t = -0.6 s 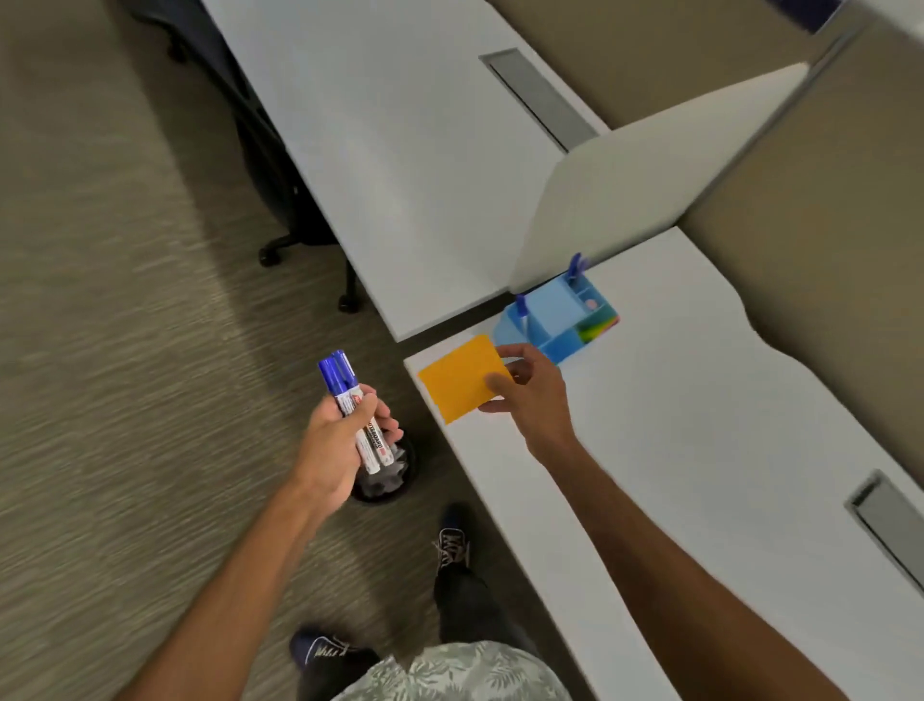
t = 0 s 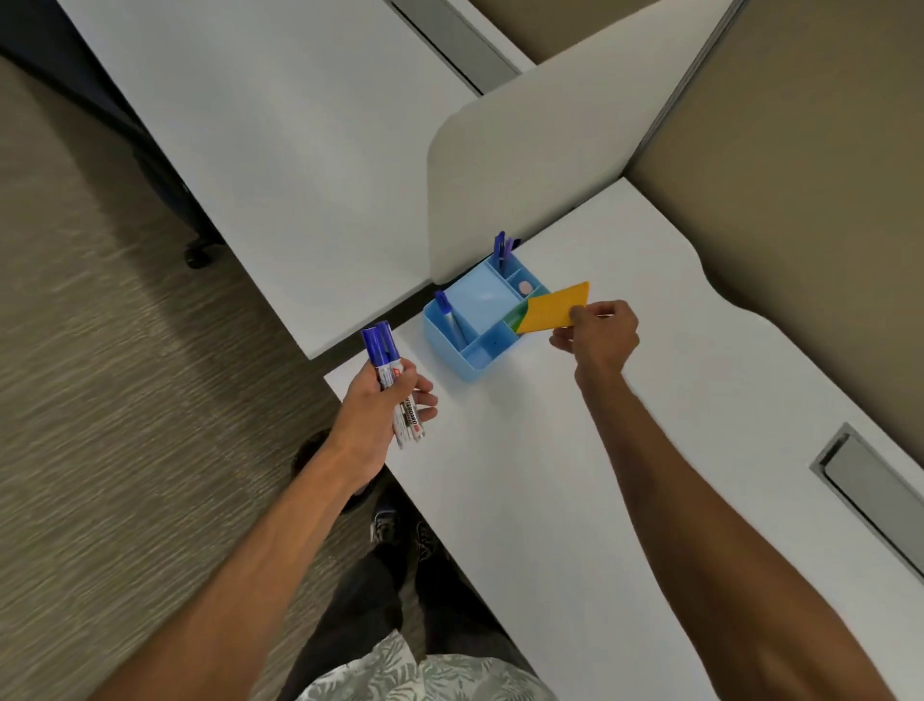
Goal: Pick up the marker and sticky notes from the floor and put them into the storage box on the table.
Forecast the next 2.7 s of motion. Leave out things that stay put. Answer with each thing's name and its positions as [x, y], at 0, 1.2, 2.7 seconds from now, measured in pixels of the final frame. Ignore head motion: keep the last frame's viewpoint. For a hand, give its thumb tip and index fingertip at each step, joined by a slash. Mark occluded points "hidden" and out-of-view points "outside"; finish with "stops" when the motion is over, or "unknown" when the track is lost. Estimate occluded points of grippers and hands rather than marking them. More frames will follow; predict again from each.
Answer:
bunch of blue-capped white markers: [394, 383] [432, 339] [443, 324]
orange sticky note pad: [554, 308] [535, 309] [535, 309]
left hand: [415, 372]/[416, 368] [455, 332]/[464, 337] [416, 349]/[399, 316]
right hand: [578, 317]/[587, 315] [444, 300]/[442, 286] [448, 329]/[433, 298]

